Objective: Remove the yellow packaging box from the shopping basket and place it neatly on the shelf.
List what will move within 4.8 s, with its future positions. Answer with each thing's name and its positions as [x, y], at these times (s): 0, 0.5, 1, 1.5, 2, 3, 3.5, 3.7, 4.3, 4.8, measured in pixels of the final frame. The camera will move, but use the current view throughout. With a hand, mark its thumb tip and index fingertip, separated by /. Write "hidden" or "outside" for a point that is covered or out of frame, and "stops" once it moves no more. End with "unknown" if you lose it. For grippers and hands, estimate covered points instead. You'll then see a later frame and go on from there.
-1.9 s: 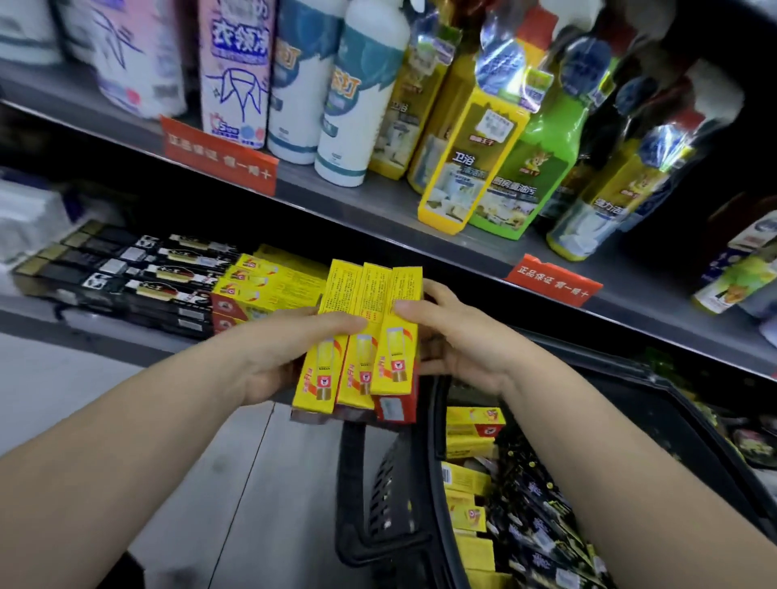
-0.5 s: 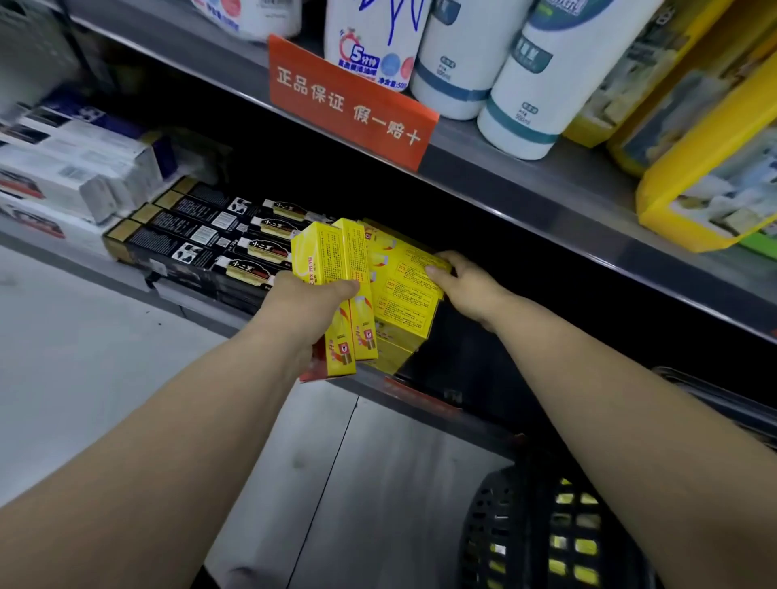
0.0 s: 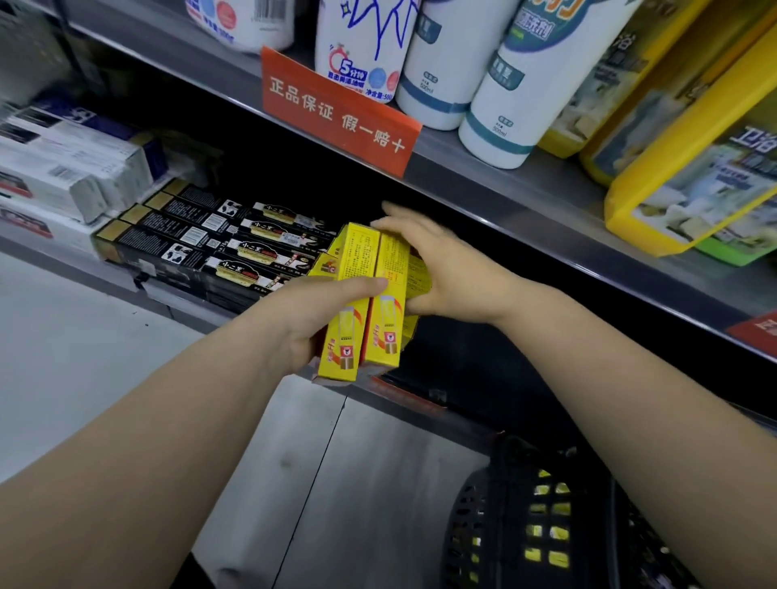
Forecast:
yellow and red box: [388, 298] [419, 227] [388, 240] stops
yellow and red box: [348, 301] [321, 290] [338, 298] [402, 278] [429, 212] [397, 227] stops
yellow and red box: [615, 490] [615, 490] [615, 490] [615, 490] [615, 490] [615, 490] [615, 490] [594, 481] [726, 556] [721, 563]
left hand: [389, 288]/[381, 299] [348, 255]/[342, 284] [364, 262]/[325, 279] [408, 295]/[368, 246] [402, 338]/[395, 294] [548, 385]/[546, 353] outside/[732, 579] outside/[709, 561] outside outside/[715, 543]
right hand: [394, 311]/[371, 225] [439, 241]/[459, 221] [412, 247]/[411, 238] [404, 301]/[405, 265] [447, 221]/[464, 213] [563, 336]/[537, 332] [622, 538]/[615, 497] [617, 518]/[608, 460] outside outside/[564, 578]

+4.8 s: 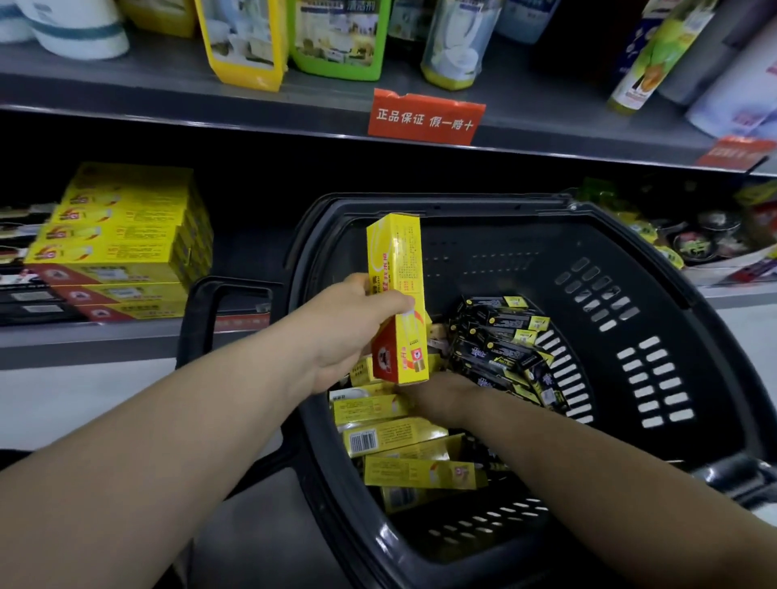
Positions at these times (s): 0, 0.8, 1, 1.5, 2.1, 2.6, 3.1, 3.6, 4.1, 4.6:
yellow and red box: [397, 298] [385, 303] [396, 300] [384, 301] [331, 271] [151, 273] outside outside outside outside
yellow and red box: hidden [435, 342] [442, 294] [421, 304] [379, 271] [217, 270] outside outside outside [0, 221]
yellow and red box: [421, 474] [421, 474] [421, 474] [416, 475] [435, 286] [259, 253] [85, 235] [48, 182] [42, 228] outside
left hand: [413, 300]/[405, 289] [405, 302]/[404, 318] [418, 280]/[429, 307] [433, 293]/[395, 284] [391, 232]/[375, 259] [180, 224]/[200, 248] outside outside outside outside
right hand: [408, 404]/[398, 386] [434, 367]/[443, 352] [433, 342]/[447, 328] [443, 486]/[423, 445] [426, 313]/[422, 304] [269, 214]/[290, 204] [118, 205]/[150, 164] [100, 181]/[153, 181] [129, 252]/[129, 215] [4, 206]/outside

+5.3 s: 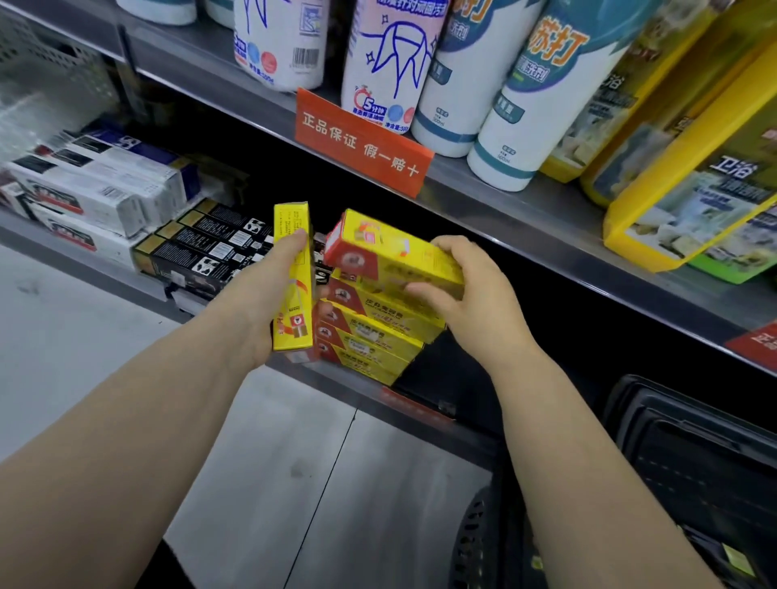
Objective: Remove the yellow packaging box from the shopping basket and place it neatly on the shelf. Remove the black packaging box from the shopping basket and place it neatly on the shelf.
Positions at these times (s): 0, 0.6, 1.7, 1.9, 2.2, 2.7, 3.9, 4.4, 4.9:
yellow and red box: [293, 277] [312, 292] [362, 304] [405, 268] [418, 243] [404, 261] [443, 288] stops
yellow and red box: [395, 253] [397, 272] stops
left hand: [313, 232]/[332, 271] [322, 249]/[334, 284] [375, 258]/[362, 290] [294, 212]/[315, 240] [387, 328]/[394, 285] [387, 337]/[396, 284] outside/[707, 584] outside/[686, 585] outside
right hand: [405, 280]/[419, 248] [405, 323]/[423, 267] [372, 316]/[372, 269] [409, 285]/[427, 261] [436, 254]/[450, 235] [424, 276]/[436, 253] outside outside/[616, 557] outside

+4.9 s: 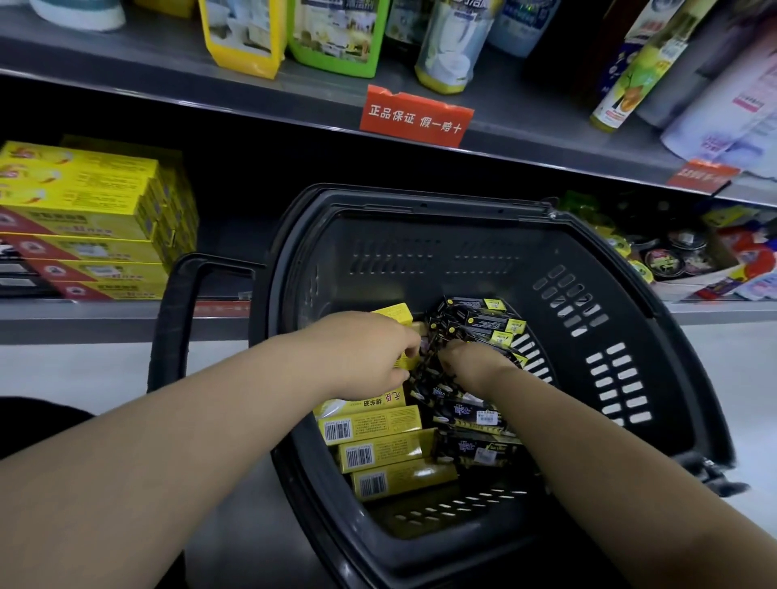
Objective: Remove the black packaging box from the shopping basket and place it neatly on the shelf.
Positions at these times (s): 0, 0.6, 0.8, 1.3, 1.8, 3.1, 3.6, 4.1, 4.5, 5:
black box with yellow end: hidden hidden hidden [411, 355] [391, 331] [392, 338] [390, 340] [388, 311] [246, 246] [110, 256]
black box with yellow end: hidden hidden hidden hidden hidden [418, 336] [417, 338] [416, 300] [285, 230] [154, 237]
black box with yellow end: hidden [485, 457] [485, 457] [485, 457] [485, 457] [485, 457] [488, 477] [458, 297] [309, 217] [148, 222]
black plastic shopping basket: [486, 370] [486, 370] [486, 370] [486, 370] [486, 370] [486, 370] [486, 370] [486, 370] [486, 370] [485, 328]
left hand: [411, 368]/[420, 349] [408, 379]/[412, 361] [410, 378]/[415, 358] [426, 344]/[430, 331] [423, 286]/[420, 318] [439, 334]/[398, 302] [436, 338]/[397, 306] [441, 284]/[429, 289] [316, 217]/[309, 212] [182, 212]/[174, 227]
right hand: [466, 368]/[445, 362] [474, 390]/[462, 373] [472, 386]/[467, 365] [445, 294]/[429, 298] [480, 422]/[478, 404] [493, 464]/[496, 441] [465, 476]/[480, 467] [437, 296]/[437, 289] [370, 224]/[336, 228] [257, 247]/[272, 256]

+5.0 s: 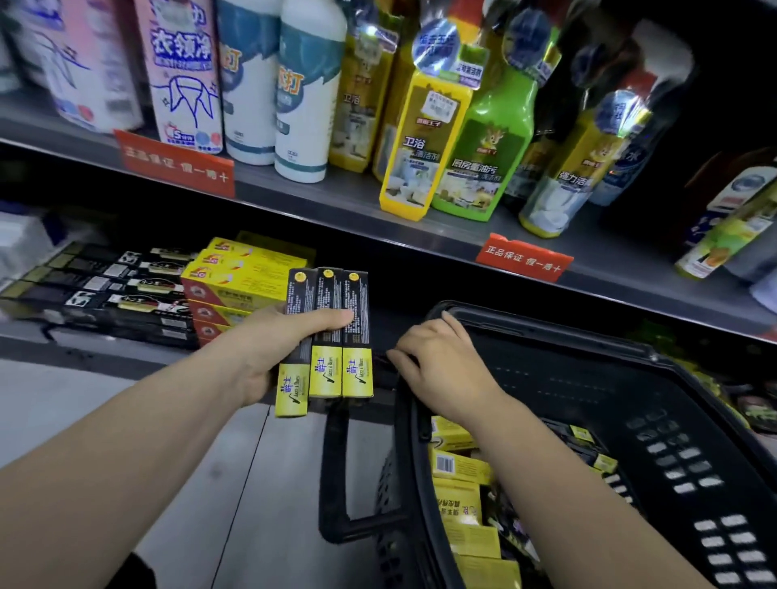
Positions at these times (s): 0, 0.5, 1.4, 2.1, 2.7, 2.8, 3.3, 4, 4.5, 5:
black box with yellow end: [295, 342] [263, 332] [218, 298] [239, 312] [241, 308] [240, 310] [257, 311] [270, 330] [351, 330] [329, 337]
black box with yellow end: [327, 333] [293, 328] [244, 293] [266, 309] [349, 314] [340, 326] [325, 342] stops
black box with yellow end: [356, 334] [311, 328] [320, 355] [321, 361] stops
black plastic shopping basket: [577, 455] [598, 478] stops
left hand: [357, 320]/[335, 324] [324, 317]/[306, 308] [263, 285]/[257, 278] [287, 300]/[279, 289] [270, 299]/[272, 289] [270, 304]/[275, 293] [290, 304]/[291, 286] [304, 321]/[290, 314] [287, 323]/[291, 316] [285, 325]/[289, 321]
right hand: [387, 347]/[391, 354] [308, 306]/[317, 285] [329, 365]/[345, 347] [310, 291]/[298, 278] [348, 303]/[378, 295] [345, 314]/[370, 306] [327, 376]/[338, 337] [300, 330]/[280, 273] [375, 341]/[385, 329] [361, 349]/[355, 331]

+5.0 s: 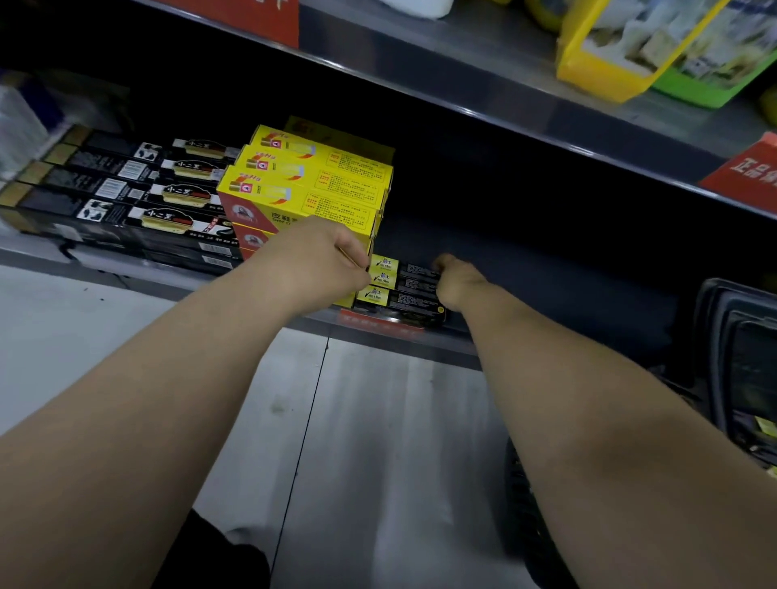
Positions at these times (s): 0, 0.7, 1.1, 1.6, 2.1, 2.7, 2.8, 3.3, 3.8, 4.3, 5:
black box with yellow end: [407, 271] [415, 275] stops
black box with yellow end: hidden hidden hidden hidden hidden [769, 458] [751, 452] outside outside outside outside
left hand: [373, 272]/[377, 265] [544, 319]/[559, 315] outside outside outside outside outside outside outside outside outside
right hand: [447, 289]/[436, 263] [549, 256]/[535, 233] outside outside outside/[767, 465] [758, 505]/[740, 454] [750, 482]/[757, 440] outside outside outside outside

